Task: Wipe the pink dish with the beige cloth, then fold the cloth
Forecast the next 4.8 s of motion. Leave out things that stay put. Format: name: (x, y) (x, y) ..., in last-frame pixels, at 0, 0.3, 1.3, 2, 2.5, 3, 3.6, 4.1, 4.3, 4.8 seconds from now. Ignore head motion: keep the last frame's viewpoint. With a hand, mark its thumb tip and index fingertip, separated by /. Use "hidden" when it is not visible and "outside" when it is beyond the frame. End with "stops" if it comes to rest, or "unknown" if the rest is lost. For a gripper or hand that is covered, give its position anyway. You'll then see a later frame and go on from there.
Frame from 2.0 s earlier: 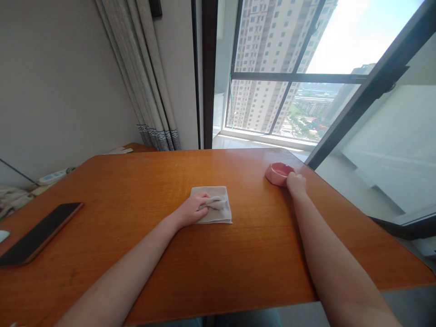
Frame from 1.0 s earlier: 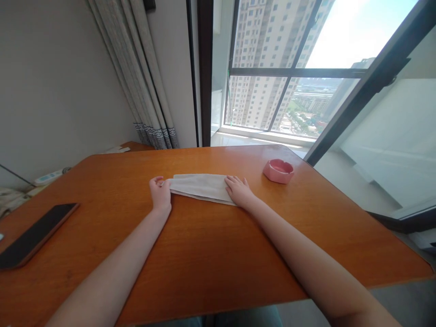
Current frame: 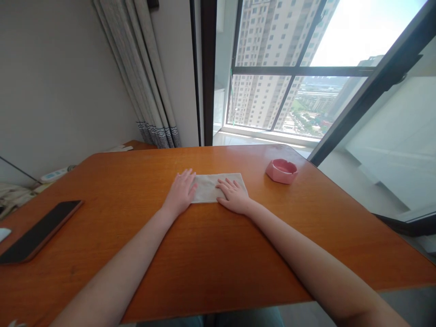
beige cloth: (209, 187) (205, 190) (200, 185) (199, 192) (242, 202) (313, 211) stops
left hand: (198, 187)/(198, 177) (187, 185)/(182, 179) (200, 192)/(202, 188) (183, 175)/(192, 182) (193, 180)/(197, 188) (196, 181)/(199, 189) (210, 201)/(212, 199) (210, 201)/(210, 203) (210, 201)/(210, 202) (210, 201)/(212, 200)
right hand: (218, 196)/(216, 188) (223, 188)/(229, 178) (212, 202)/(208, 191) (212, 195)/(207, 189) (249, 206)/(249, 197) (324, 209)/(309, 197) (212, 195)/(209, 196) (214, 198)/(210, 198) stops

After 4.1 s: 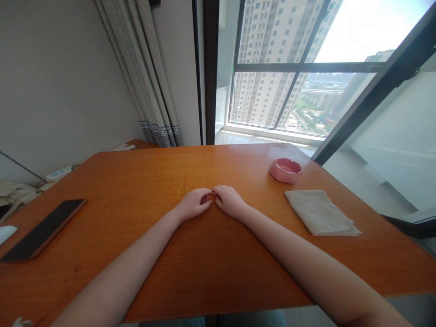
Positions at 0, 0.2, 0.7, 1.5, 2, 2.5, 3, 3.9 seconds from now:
pink faceted dish: (285, 170) (285, 170) (285, 170) (284, 170) (268, 167) (215, 186) (152, 166) (136, 178)
left hand: (213, 201)/(213, 203) (213, 201)/(213, 203) (213, 202)/(215, 200) (211, 201)/(214, 200) (211, 197)/(215, 195) (216, 204)/(211, 200) (165, 173)/(160, 173) (151, 177)/(143, 174)
right hand: (217, 198)/(213, 198) (217, 197)/(213, 198) (219, 197)/(213, 196) (278, 175)/(289, 173) (262, 175)/(269, 174) (216, 203)/(220, 197) (228, 192)/(224, 178) (286, 171)/(282, 171)

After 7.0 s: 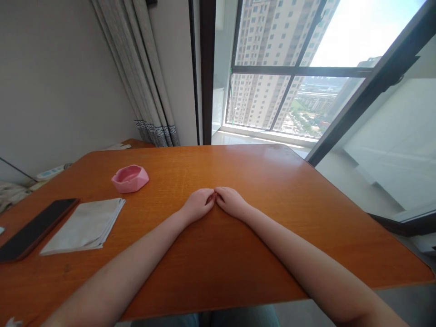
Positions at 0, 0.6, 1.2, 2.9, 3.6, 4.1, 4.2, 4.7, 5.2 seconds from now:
beige cloth: (85, 226) (85, 226) (85, 226) (100, 220) (215, 185) (209, 188) (206, 185) (217, 171) (212, 174)
pink faceted dish: (130, 179) (130, 179) (146, 170) (206, 185) (206, 185) (209, 176) (209, 174) (212, 165) (206, 168)
left hand: (214, 198)/(211, 204) (189, 181)/(191, 176) (161, 175)/(156, 174) (97, 214)/(78, 217) (204, 190)/(204, 184) (208, 193)/(201, 175) unknown
right hand: (216, 196)/(215, 200) (219, 196)/(213, 195) (222, 192)/(216, 191) (228, 187)/(225, 185) (225, 180)/(222, 179) (213, 199)/(201, 188) (209, 199)/(201, 189) (213, 181)/(213, 181) (211, 185)/(211, 185)

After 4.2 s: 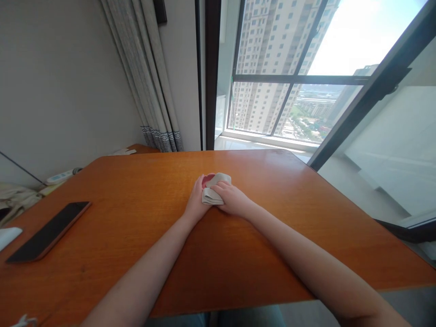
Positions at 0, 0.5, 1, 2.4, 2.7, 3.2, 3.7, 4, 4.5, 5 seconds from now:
beige cloth: (216, 189) (225, 175) (221, 179) (219, 180) (220, 181) (219, 183) stops
pink faceted dish: (216, 178) (219, 170) (213, 173) (210, 174) stops
right hand: (217, 202)/(209, 192) (221, 186)/(220, 185) (219, 189)/(218, 189) (217, 190)/(217, 191) (220, 191)/(219, 190) (219, 192)/(217, 190) stops

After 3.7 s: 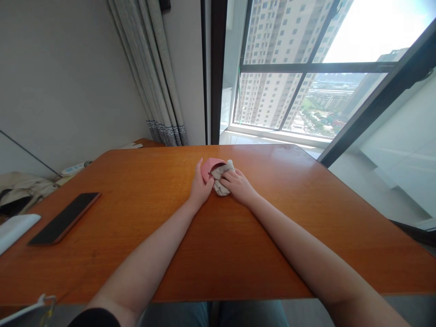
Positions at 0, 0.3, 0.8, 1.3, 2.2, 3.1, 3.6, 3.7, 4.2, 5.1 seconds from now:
right hand: (221, 184)/(219, 184) (220, 186)/(217, 184) (220, 184)/(217, 183) (221, 184)/(218, 183) (221, 183)/(219, 184) (219, 183)/(218, 183) (219, 183)/(217, 183) (219, 183)/(217, 182) (220, 182)/(217, 182) (223, 184)/(217, 173)

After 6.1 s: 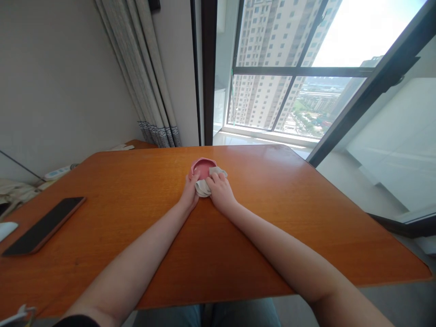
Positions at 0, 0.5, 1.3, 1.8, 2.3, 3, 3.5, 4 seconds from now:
beige cloth: (208, 182) (208, 182) (213, 179) (205, 190) (203, 185) (205, 185) (224, 168) (222, 178)
right hand: (208, 184)/(206, 183) (207, 185)/(205, 184) (210, 186)/(206, 181) (207, 187)/(206, 187) (205, 186)/(203, 184) (205, 185)/(203, 184) (218, 178)/(219, 160) (216, 176)/(225, 163)

